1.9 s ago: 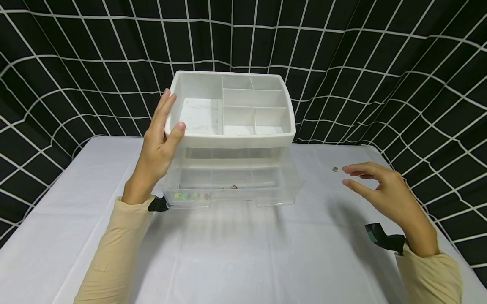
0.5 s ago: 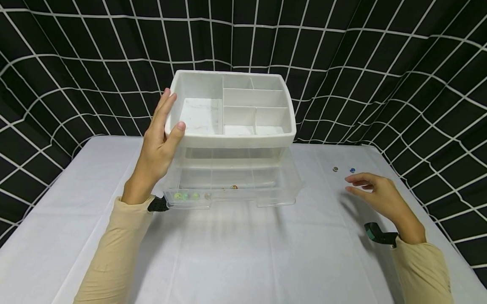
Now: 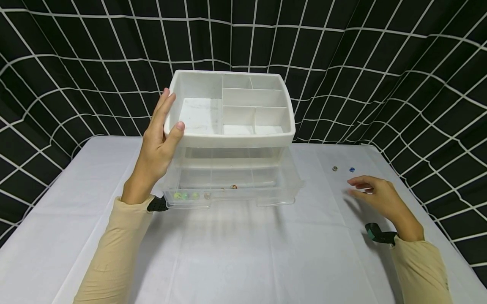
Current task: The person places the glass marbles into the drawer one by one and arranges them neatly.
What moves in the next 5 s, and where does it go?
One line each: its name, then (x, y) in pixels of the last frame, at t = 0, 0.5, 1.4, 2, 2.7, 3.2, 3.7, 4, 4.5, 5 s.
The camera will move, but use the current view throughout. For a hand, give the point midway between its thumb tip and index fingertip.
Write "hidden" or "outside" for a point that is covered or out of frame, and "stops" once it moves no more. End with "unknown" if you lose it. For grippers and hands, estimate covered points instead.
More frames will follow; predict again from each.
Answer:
red glass marble: (368, 192) (368, 192) (368, 192) hidden hidden (356, 195) (355, 190) (352, 187) (348, 184) (344, 182)
right hand: (354, 187) (358, 189) (364, 193) (368, 198) (364, 198) (362, 195) (358, 190) (357, 188) (351, 186) (347, 184)

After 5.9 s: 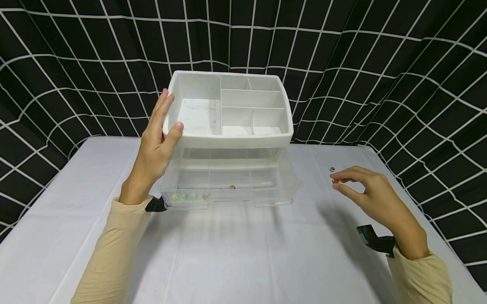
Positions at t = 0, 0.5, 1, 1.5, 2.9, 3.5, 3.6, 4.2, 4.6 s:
red glass marble: (336, 181) (333, 179) (327, 173) (319, 167) (277, 165) (263, 169) (262, 171) (255, 175) (251, 183)
right hand: (337, 183) (334, 181) (329, 176) (322, 169) (279, 168) (265, 172) (264, 174) (259, 180) (257, 179)

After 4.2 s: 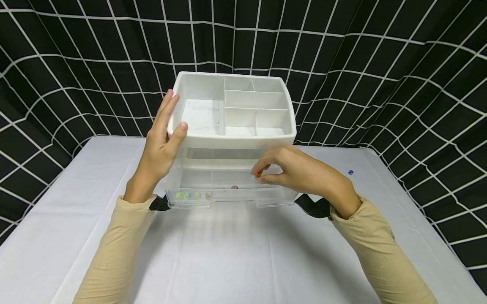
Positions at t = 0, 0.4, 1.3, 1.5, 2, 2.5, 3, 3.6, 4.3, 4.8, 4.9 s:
red glass marble: (259, 175) (255, 183) (242, 185) stops
right hand: (262, 180) (260, 180) (277, 167) (283, 165) (297, 161) (316, 161) (327, 156) (328, 157) (331, 161) stops

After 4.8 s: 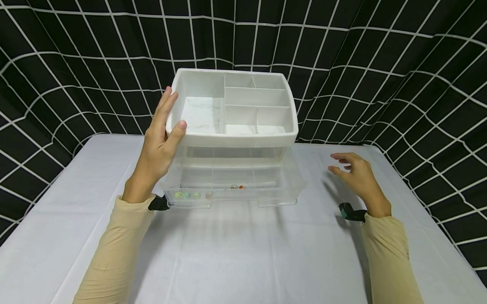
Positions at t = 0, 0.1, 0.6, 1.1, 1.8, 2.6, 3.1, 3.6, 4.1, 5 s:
gray-brown glass marble: (337, 169) (337, 169) (337, 169) (337, 169) (335, 173) (333, 177) (332, 178) (330, 176) (329, 174) (327, 166)
right hand: (335, 161) (336, 162) (337, 166) (335, 170) (335, 174) (336, 177) (337, 178) (335, 175) (334, 174) (330, 166)

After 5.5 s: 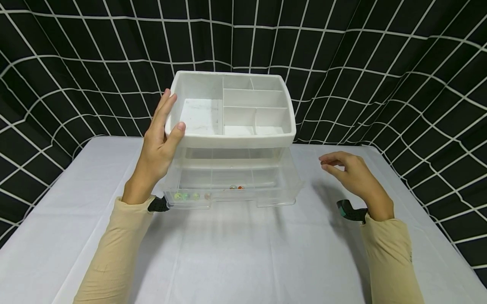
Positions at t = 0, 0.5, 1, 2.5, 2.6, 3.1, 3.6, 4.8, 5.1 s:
gray-brown glass marble: (322, 163) (319, 160) (315, 159) (305, 156) (303, 157) (292, 165) (281, 168) (261, 175) (259, 177)
right hand: (326, 163) (323, 160) (319, 159) (310, 158) (308, 159) (296, 166) (285, 170) (265, 178) (264, 180)

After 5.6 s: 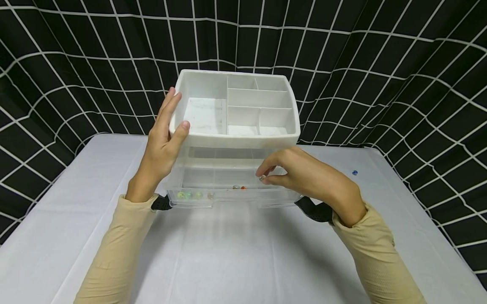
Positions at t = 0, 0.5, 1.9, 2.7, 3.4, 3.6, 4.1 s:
gray-brown glass marble: (263, 178) hidden (239, 186) stops
right hand: (266, 182) (267, 177) (304, 169) (328, 158) (337, 154) (339, 154) (341, 157)

